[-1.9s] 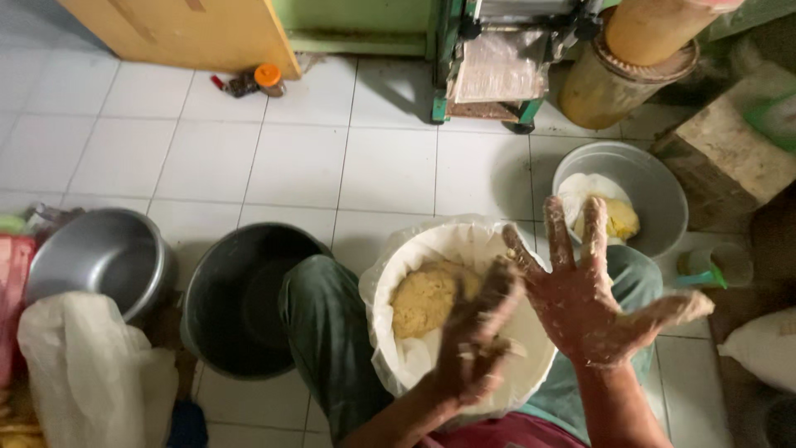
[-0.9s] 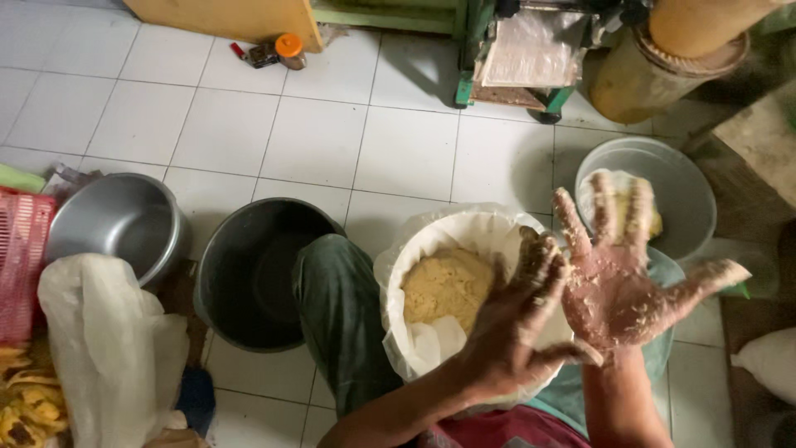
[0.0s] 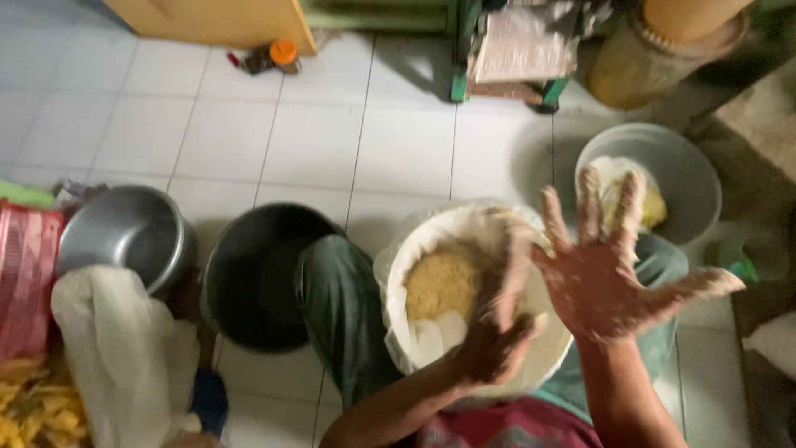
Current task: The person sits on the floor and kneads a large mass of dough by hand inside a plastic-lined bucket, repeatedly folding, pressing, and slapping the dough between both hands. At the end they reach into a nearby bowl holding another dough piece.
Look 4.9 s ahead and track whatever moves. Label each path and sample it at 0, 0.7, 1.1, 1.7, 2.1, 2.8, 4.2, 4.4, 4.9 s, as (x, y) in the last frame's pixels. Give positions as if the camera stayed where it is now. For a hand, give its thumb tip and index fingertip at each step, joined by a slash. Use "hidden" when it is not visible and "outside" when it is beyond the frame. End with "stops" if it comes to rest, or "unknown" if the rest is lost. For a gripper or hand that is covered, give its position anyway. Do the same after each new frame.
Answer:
small lump of yellow dough: (512, 224) (526, 226) (525, 220) (483, 257) (552, 260) (586, 274) (494, 215) (491, 224) (488, 211)
left hand: (484, 281)/(493, 218) (449, 260)/(498, 215) (491, 302)/(519, 230) (557, 358)/(531, 258) (601, 379)/(577, 271) (638, 417)/(616, 288) (532, 317)/(508, 241) (515, 300)/(491, 229) (511, 296)/(492, 213)
right hand: (726, 286)/(637, 176) (730, 300)/(638, 185) (730, 253)/(591, 177) (715, 255)/(607, 176) (704, 273)/(626, 177) (658, 267)/(600, 183) (491, 267)/(489, 216) (485, 271)/(486, 224) (483, 284)/(471, 244)

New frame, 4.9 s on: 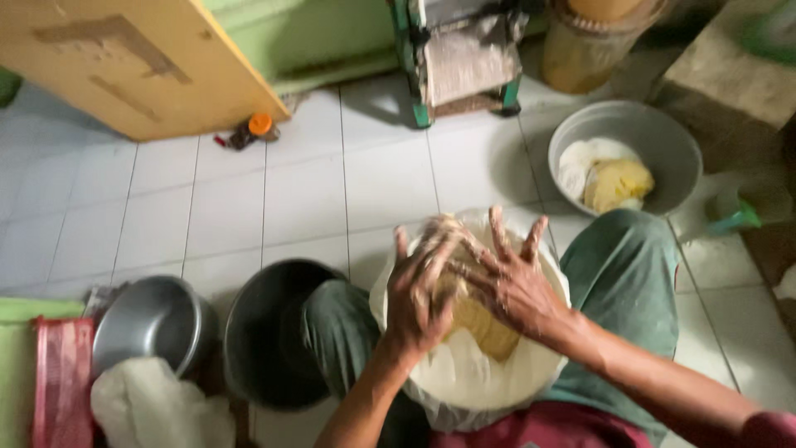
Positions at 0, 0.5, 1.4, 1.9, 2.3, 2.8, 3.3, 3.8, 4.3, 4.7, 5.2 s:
small lump of yellow dough: (445, 225) (445, 214) hidden hidden (377, 240) (470, 234) (500, 231) (497, 211) (491, 199) (496, 205) (495, 228)
left hand: (484, 299)/(453, 226) (495, 315)/(475, 243) (492, 344)/(494, 262) (520, 357)/(508, 283) (418, 318)/(412, 250) (517, 330)/(501, 246) (610, 344)/(520, 240) (578, 309)/(507, 224) (578, 292)/(503, 219) (578, 295)/(513, 223) (562, 295)/(495, 222)
right hand: (474, 293)/(452, 258) (490, 303)/(457, 273) (466, 336)/(441, 294) (465, 356)/(434, 318) (565, 206)/(506, 143) (673, 131)/(587, 46) (653, 153)/(603, 80) (496, 152)/(561, 103) (473, 172)/(506, 103) (468, 180)/(501, 108) (455, 189)/(494, 118)

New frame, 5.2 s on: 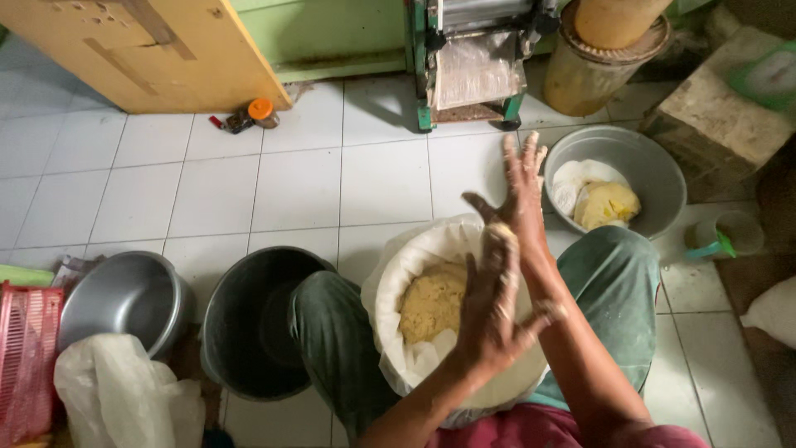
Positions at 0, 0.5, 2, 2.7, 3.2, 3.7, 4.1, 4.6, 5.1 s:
small lump of yellow dough: (499, 233) (492, 227) (482, 223) (490, 259) (516, 232) (504, 203) (477, 177) (474, 183) (446, 208)
left hand: (559, 303)/(499, 227) (560, 326)/(519, 232) (525, 305)/(482, 226) (503, 304)/(485, 231) (547, 323)/(518, 243) (542, 297)/(512, 214) (510, 269)/(487, 204) (472, 297)/(466, 217) (480, 290)/(473, 205)
right hand: (461, 192)/(506, 127) (567, 173)/(493, 143) (650, 210)/(566, 135) (663, 220)/(584, 133) (650, 226)/(574, 142) (670, 237)/(552, 149) (661, 239)/(565, 151) (651, 227)/(533, 160) (666, 242)/(539, 160)

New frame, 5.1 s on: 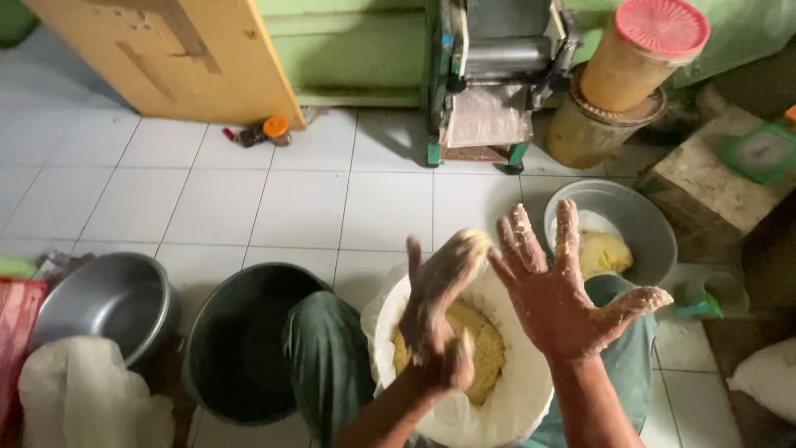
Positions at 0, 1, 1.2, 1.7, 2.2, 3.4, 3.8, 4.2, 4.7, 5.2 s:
small lump of yellow dough: (473, 241) (397, 214) (478, 283) (453, 243) (480, 246) (591, 325) (446, 262) (494, 278) (475, 238) (479, 246)
left hand: (502, 324)/(497, 242) (411, 300)/(436, 232) (502, 389)/(486, 280) (500, 322)/(474, 250) (499, 304)/(479, 237) (574, 425)/(573, 335) (425, 374)/(420, 290) (557, 378)/(543, 308) (497, 318)/(485, 261) (496, 319)/(490, 264)
right hand: (670, 296)/(553, 207) (678, 270)/(589, 203) (690, 270)/(599, 195) (698, 286)/(580, 199) (670, 284)/(553, 208) (600, 321)/(512, 216) (497, 312)/(551, 207) (481, 291)/(539, 207) (473, 294)/(464, 233) (484, 302)/(478, 254)

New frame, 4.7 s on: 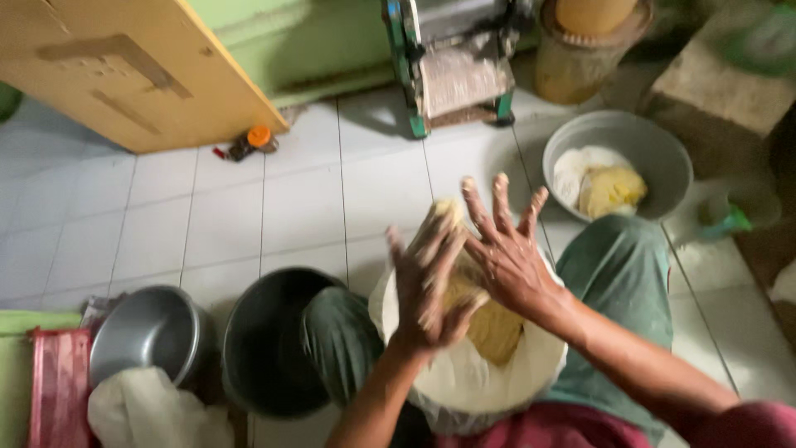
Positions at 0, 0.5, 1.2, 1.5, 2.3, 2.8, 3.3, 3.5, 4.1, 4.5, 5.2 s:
left hand: (481, 286)/(461, 232) (476, 289)/(466, 234) (500, 339)/(465, 314) (502, 325)/(474, 309) (374, 366)/(397, 263) (381, 350)/(398, 252) (425, 335)/(409, 273) (422, 343)/(412, 273) (370, 306)/(442, 252) (365, 271)/(406, 243) (334, 288)/(369, 228)
right hand: (468, 263)/(443, 206) (482, 268)/(465, 222) (663, 254)/(723, 214) (666, 259)/(725, 221) (502, 362)/(496, 280) (485, 351)/(469, 296) (486, 357)/(457, 286) (476, 354)/(454, 288) (453, 415)/(424, 310) (459, 412)/(429, 329) (443, 387)/(431, 293)

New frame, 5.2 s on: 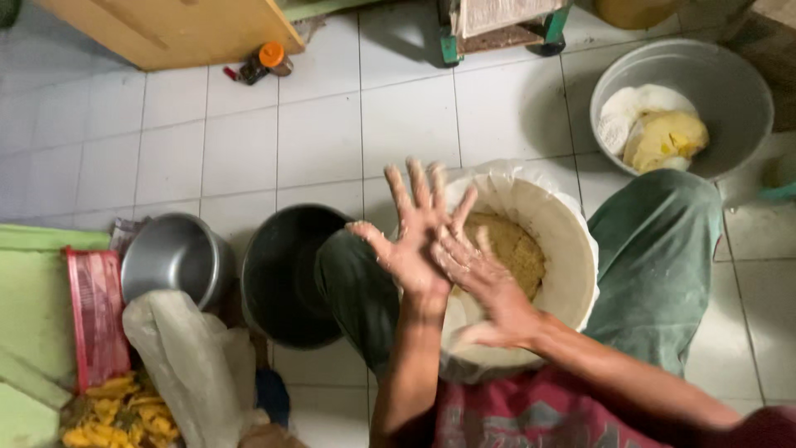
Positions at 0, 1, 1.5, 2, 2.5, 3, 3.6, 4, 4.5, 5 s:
left hand: (350, 230)/(391, 166) (366, 223)/(425, 169) (362, 226)/(421, 166) (391, 246)/(444, 170) (450, 262)/(459, 166) (468, 238)/(483, 201) (465, 217)/(495, 173) (492, 232)/(503, 206) (506, 276)/(511, 266) (494, 281)/(498, 270)
right hand: (459, 340)/(454, 243) (471, 286)/(473, 191) (474, 284)/(468, 218) (520, 267)/(509, 200) (538, 262)/(534, 188) (504, 263)/(494, 214) (513, 268)/(504, 206) (518, 264)/(514, 202) (495, 269)/(483, 237) (542, 259)/(522, 210)

